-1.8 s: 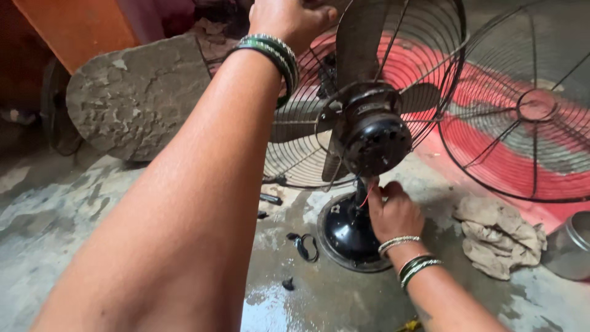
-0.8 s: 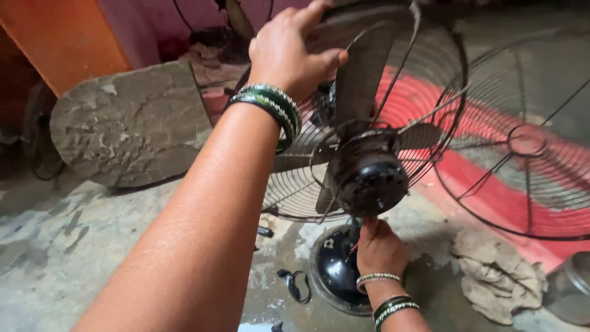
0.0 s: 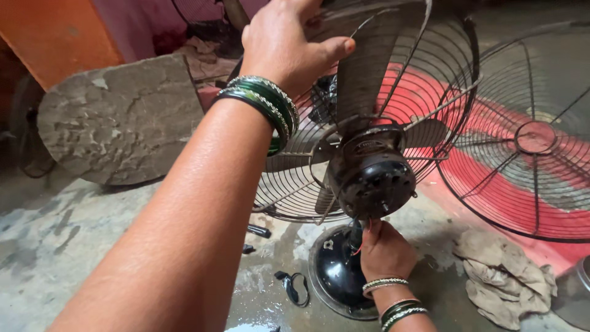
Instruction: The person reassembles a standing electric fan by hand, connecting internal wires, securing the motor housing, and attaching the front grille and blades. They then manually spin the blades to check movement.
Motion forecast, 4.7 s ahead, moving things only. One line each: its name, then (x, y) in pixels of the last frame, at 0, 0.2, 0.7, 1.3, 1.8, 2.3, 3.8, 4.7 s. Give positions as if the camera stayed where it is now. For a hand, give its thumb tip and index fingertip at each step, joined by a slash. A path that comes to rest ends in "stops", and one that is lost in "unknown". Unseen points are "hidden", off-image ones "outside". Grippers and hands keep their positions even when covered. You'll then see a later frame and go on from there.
black metal table fan with rear grille: (371, 170) (370, 170) (360, 169) (353, 177) (362, 168) (365, 168) (365, 177) (417, 185)
left hand: (348, 45)/(322, 3) (350, 45)/(316, 16) (337, 54)/(314, 5) (329, 74)/(301, 20) (331, 70)/(280, 16) (319, 88)/(268, 19) (250, 256)/(238, 236) (277, 255)/(278, 249)
right hand: (371, 218)/(374, 234) (374, 218)/(372, 233) (394, 215)/(397, 225) (356, 156)/(363, 120) (362, 136)/(367, 118) (361, 133)/(374, 123) (366, 143)/(385, 139) (443, 142)/(442, 145)

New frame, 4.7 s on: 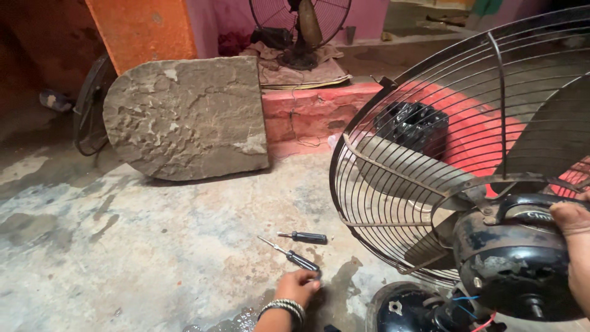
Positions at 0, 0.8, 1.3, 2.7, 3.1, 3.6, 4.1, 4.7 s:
black metal table fan with rear grille: (512, 247) (494, 235) (495, 233) (476, 229) (478, 225) (496, 233) (492, 237) (489, 237)
small black tightening knob: hidden (402, 267) hidden hidden hidden hidden (319, 188) (312, 193)
left hand: (317, 283)/(318, 276) (399, 267)/(409, 261) (449, 269)/(453, 267) (442, 275)/(435, 267) (406, 234)/(404, 216) (357, 182)/(323, 161) (351, 180)/(328, 161) (347, 187)/(317, 174)
right hand: (561, 207)/(551, 208) (528, 194)/(540, 192) (530, 194)/(537, 194) (509, 192)/(515, 177) (502, 190)/(506, 173) (499, 311)/(542, 279) (552, 236)/(540, 198) (588, 235)/(569, 218)

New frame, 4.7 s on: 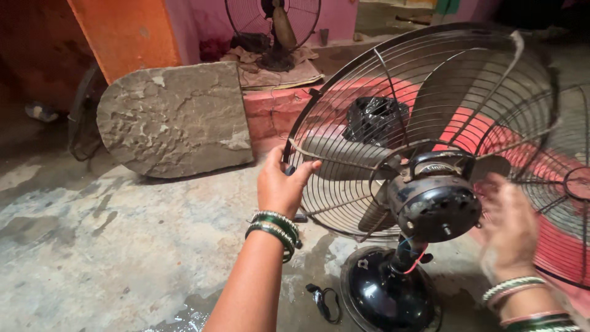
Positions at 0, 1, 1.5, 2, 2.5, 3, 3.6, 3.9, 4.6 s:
black metal table fan with rear grille: (432, 194) (417, 192) (421, 192) (419, 198) (426, 216) (431, 208) (431, 209) (428, 211) (430, 204)
left hand: (318, 162)/(292, 153) (374, 180)/(383, 184) (378, 190)/(393, 194) (372, 201)/(388, 198) (396, 248)/(378, 226) (320, 164)/(264, 134) (313, 133)/(304, 135) stops
right hand: (509, 187)/(499, 177) (582, 251)/(576, 259) (579, 225)/(581, 228) (570, 208)/(565, 227) (510, 159)/(488, 162) (496, 239)/(494, 234) (420, 253)/(469, 215) (374, 288)/(408, 261) (373, 273)/(382, 268)

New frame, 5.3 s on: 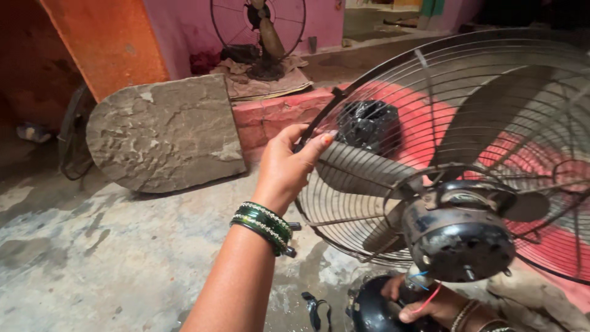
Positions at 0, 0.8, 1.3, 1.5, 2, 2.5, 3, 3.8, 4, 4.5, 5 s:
black metal table fan with rear grille: (456, 226) (454, 218) (454, 218) (454, 218) (454, 218) (454, 218) (454, 218) (454, 218) (457, 216) (462, 219) (459, 214)
small black tightening knob: hidden hidden (388, 284) (391, 285) (394, 276) (406, 279) (399, 274) (396, 263) (397, 263) (405, 269) (399, 274)
left hand: (330, 137)/(324, 135) (312, 184)/(320, 189) (383, 278)/(383, 265) (386, 280)/(385, 269) (386, 268)/(389, 263) (400, 275)/(402, 266) (403, 274)/(399, 261) (408, 269)/(401, 260) (409, 269)/(399, 261) (413, 279)/(403, 266) (406, 282)/(403, 268)
right hand: (406, 321)/(395, 298) (448, 296)/(446, 298) (396, 303)/(395, 294) (397, 302)/(396, 292) (403, 292)/(403, 283) (409, 293)/(413, 280) (406, 292)/(406, 276) (451, 276)/(455, 271) (438, 274)/(445, 265) (420, 274)/(435, 256) (418, 274)/(433, 255)

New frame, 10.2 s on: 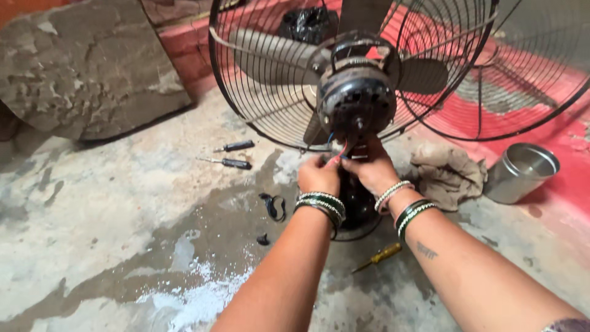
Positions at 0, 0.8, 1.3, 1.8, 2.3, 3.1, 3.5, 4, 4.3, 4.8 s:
left hand: (336, 157)/(329, 161) (337, 153)/(331, 161) (320, 150)/(328, 170) (333, 156)/(320, 156) (343, 161)/(328, 154) (342, 160)/(322, 152) (335, 165)/(330, 160) (332, 155)/(333, 168) (342, 167)/(327, 157) (326, 144)/(337, 172)

